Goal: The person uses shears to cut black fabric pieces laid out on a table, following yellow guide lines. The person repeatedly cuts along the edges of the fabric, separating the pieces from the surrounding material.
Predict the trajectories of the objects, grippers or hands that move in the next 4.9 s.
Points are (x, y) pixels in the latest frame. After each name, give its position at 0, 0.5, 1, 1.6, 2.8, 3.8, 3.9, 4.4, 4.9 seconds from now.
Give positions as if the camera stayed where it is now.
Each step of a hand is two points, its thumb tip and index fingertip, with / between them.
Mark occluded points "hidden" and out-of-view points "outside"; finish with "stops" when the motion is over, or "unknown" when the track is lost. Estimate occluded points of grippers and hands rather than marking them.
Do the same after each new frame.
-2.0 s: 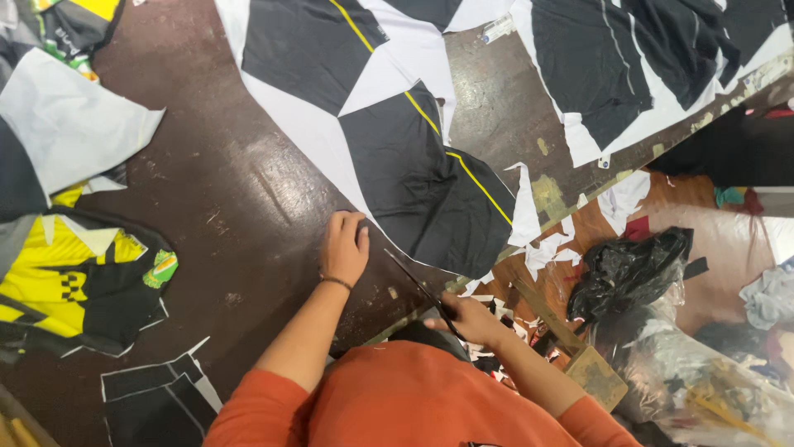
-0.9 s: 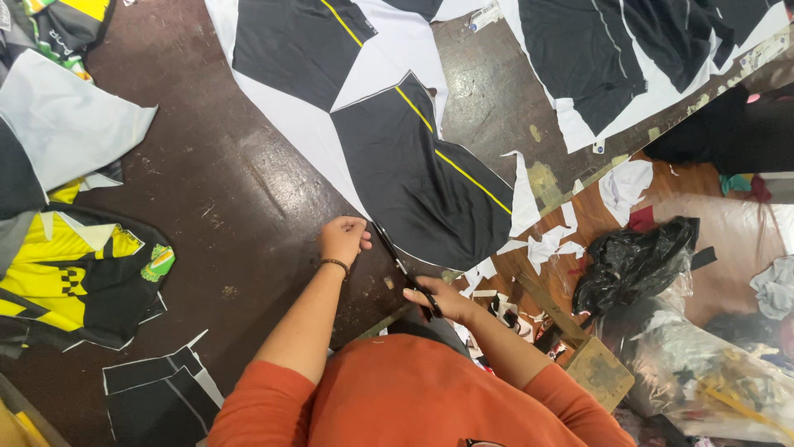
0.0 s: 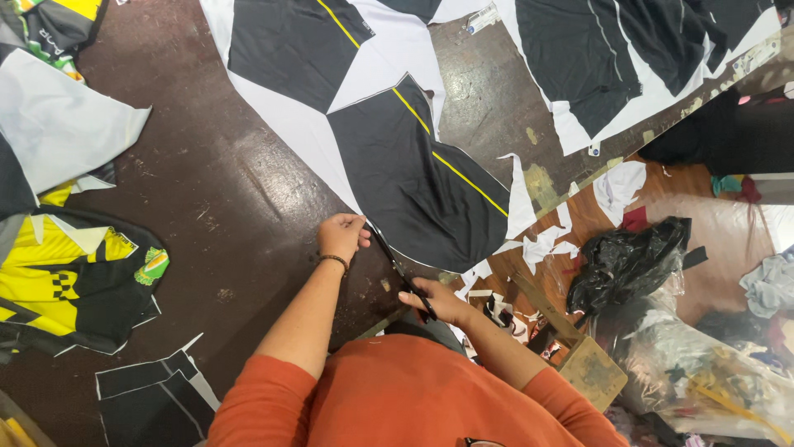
black tailor's shears: (404, 276) (407, 276) (404, 273) (398, 268) (380, 261) (368, 250) (368, 247) (369, 239) (360, 219)
left hand: (363, 220)/(362, 220) (362, 223)/(363, 223) (363, 224)/(364, 224) (363, 224)/(363, 223) (357, 227)/(358, 226) (331, 202)/(328, 192) (333, 189)/(324, 159) (338, 192)/(318, 156) (335, 191)/(316, 154)
right hand: (398, 297)/(412, 304) (402, 297)/(416, 304) (398, 293)/(413, 298) (390, 285)/(406, 293) (367, 277)/(383, 289) (356, 261)/(370, 277) (355, 257)/(369, 274) (354, 253)/(369, 267) (344, 234)/(360, 250)

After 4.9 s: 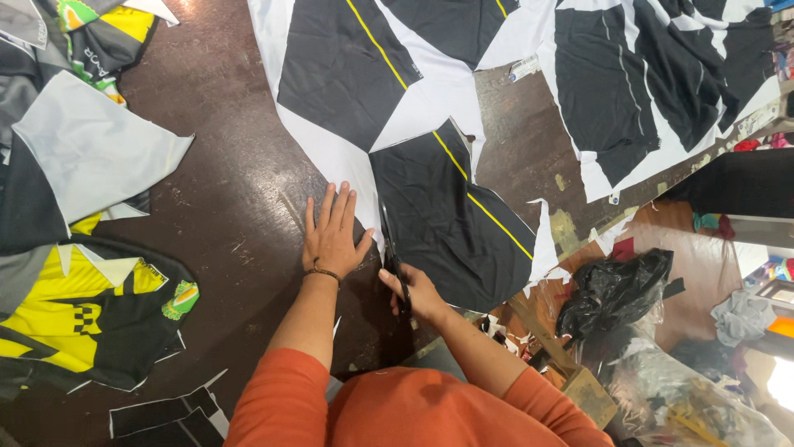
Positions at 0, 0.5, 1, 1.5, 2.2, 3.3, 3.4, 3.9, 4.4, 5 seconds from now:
black tailor's shears: (393, 258) (392, 241) (388, 226) (388, 221) (449, 261) (492, 284) (477, 277) (461, 267) (541, 196) (581, 163)
black fabric panel with yellow stripe: (448, 220) (448, 220) (448, 220) (448, 220) (419, 225) (140, 172) (115, 117) outside outside outside
large white fabric sheet printed with black panels: (515, 27) (515, 27) (515, 27) (515, 27) (515, 27) (515, 27) (515, 27) (515, 27) (515, 27) outside
left hand: (372, 229)/(355, 191) (370, 228)/(352, 191) (367, 230)/(351, 191) (358, 223)/(341, 188) (430, 299)/(432, 247) (92, 145)/(84, 146) (71, 93)/(64, 92) outside (380, 164)/(375, 133) (408, 136)/(390, 110)
right hand: (378, 273)/(390, 288) (375, 252)/(387, 268) (373, 243)/(388, 257) (373, 232)/(384, 250) (428, 282)/(442, 274) (490, 299)/(480, 303) (466, 302)/(477, 308) (449, 290)/(461, 295) (529, 224)/(544, 224) (589, 186)/(598, 175)

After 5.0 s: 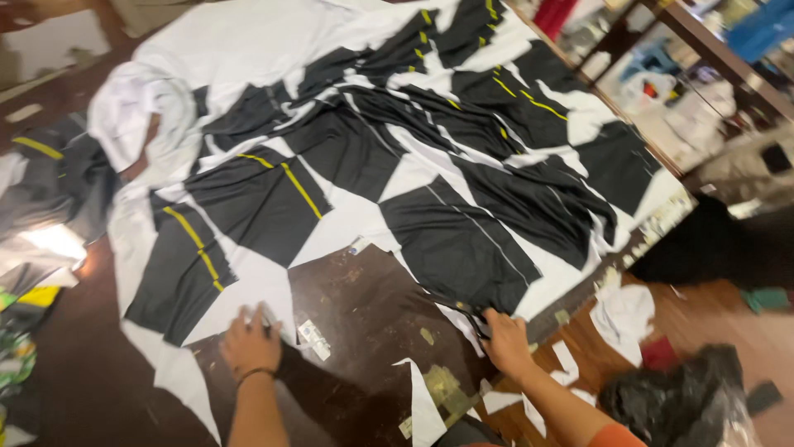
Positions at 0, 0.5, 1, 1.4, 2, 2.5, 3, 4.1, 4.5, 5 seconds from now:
black tailor's shears: (466, 312) (486, 290) (448, 318) (479, 149) (416, 98) (544, 258) (562, 360) (524, 335) (528, 328) (519, 318)
large white fabric sheet printed with black panels: (360, 147) (355, 146) (345, 166) (341, 175) (300, 172) (301, 178) (316, 171) stops
left hand: (275, 325)/(257, 306) (288, 348)/(269, 329) (287, 293)/(274, 274) (294, 232)/(274, 214) (256, 237)/(239, 220) (338, 400)/(314, 367) (419, 393)/(409, 366) (460, 382)/(455, 347) stops
right hand: (481, 335)/(486, 322) (497, 313)/(508, 308) (456, 330)/(457, 316) (492, 177)/(498, 161) (413, 118)/(424, 109) (536, 281)/(555, 275) (563, 388)/(572, 397) (524, 360)/(537, 367) (524, 353)/(540, 363) (516, 342)/(530, 350)

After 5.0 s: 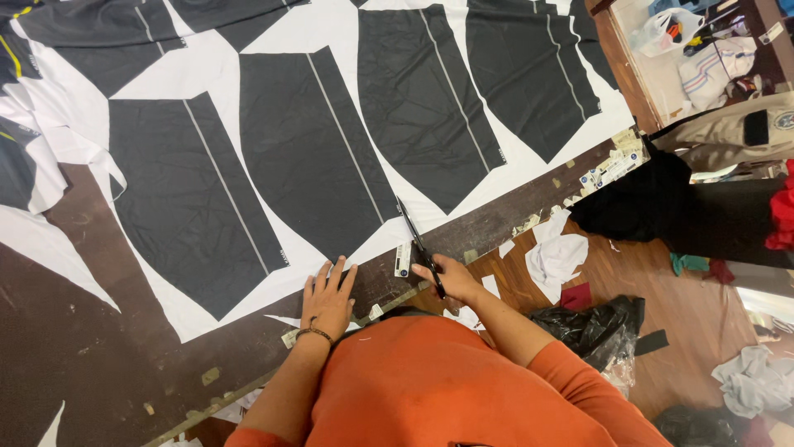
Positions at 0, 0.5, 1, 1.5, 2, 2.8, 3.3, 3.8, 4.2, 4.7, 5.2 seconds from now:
black tailor's shears: (421, 247) (413, 231) (408, 219) (403, 208) (395, 194) (383, 169) (372, 146) (365, 133) (359, 120) (352, 106) (348, 94)
right hand: (409, 271)/(426, 279) (402, 251)/(420, 263) (396, 238)/(414, 250) (392, 225)/(409, 237) (383, 210)/(402, 222) (370, 182)/(386, 195) (359, 159)/(375, 175) (351, 146)/(367, 161) (344, 132)/(362, 150) (338, 119)/(355, 135) (334, 106)/(353, 124)

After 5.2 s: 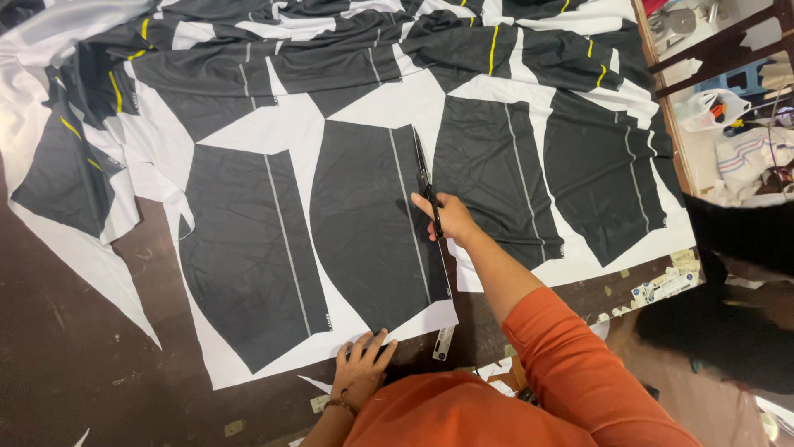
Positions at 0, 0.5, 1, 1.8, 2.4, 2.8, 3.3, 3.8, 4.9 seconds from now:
black tailor's shears: (427, 184) (448, 195) (554, 257) (497, 221) (485, 180) (480, 181) (479, 183) (479, 185) (471, 217)
large white fabric sheet printed with black panels: (313, 87) (313, 87) (326, 99) (348, 122) stops
left hand: (383, 369)/(393, 343) (368, 316)/(356, 287) (363, 330)/(323, 292) (436, 311)/(425, 266) (434, 314)/(423, 269) (434, 315)/(423, 269) (429, 316)/(421, 269) stops
right hand: (412, 195)/(424, 209) (440, 221)/(460, 233) (546, 281)/(567, 281) (502, 237)/(513, 238) (508, 197)/(513, 179) (504, 197)/(512, 180) (503, 195)/(508, 178) (504, 199)/(509, 185) (478, 240)/(496, 232)

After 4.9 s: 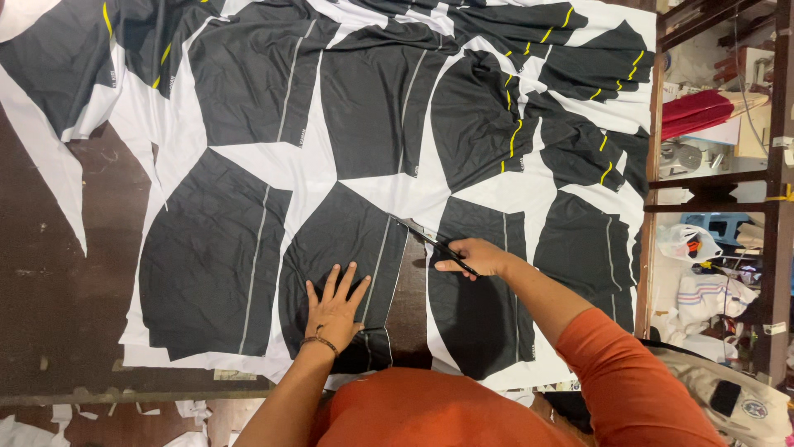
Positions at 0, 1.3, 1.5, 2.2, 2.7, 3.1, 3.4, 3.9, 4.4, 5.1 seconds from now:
black tailor's shears: (438, 246) (407, 234) (404, 231) (390, 221) (386, 215) (389, 225) (405, 272) (390, 325) (288, 437) (277, 440)
large white fabric sheet printed with black panels: (362, 117) (362, 117) (362, 117) (362, 117) (362, 117) (362, 117) (356, 113) (349, 133) (346, 162) (344, 185)
left hand: (358, 326)/(368, 279) (357, 329)/(366, 279) (358, 330)/(366, 280) (357, 329)/(364, 279) (357, 329)/(365, 280) (352, 322)/(345, 282) (232, 340)/(222, 326) (189, 379)/(185, 357) (200, 356)/(207, 319) (234, 407)/(256, 381)
right hand: (435, 269)/(456, 268) (409, 257)/(429, 258) (405, 254)/(421, 256) (389, 244)/(411, 244) (382, 235)/(405, 235) (382, 246)/(408, 245) (401, 304)/(421, 296) (389, 351)/(402, 340) outside outside

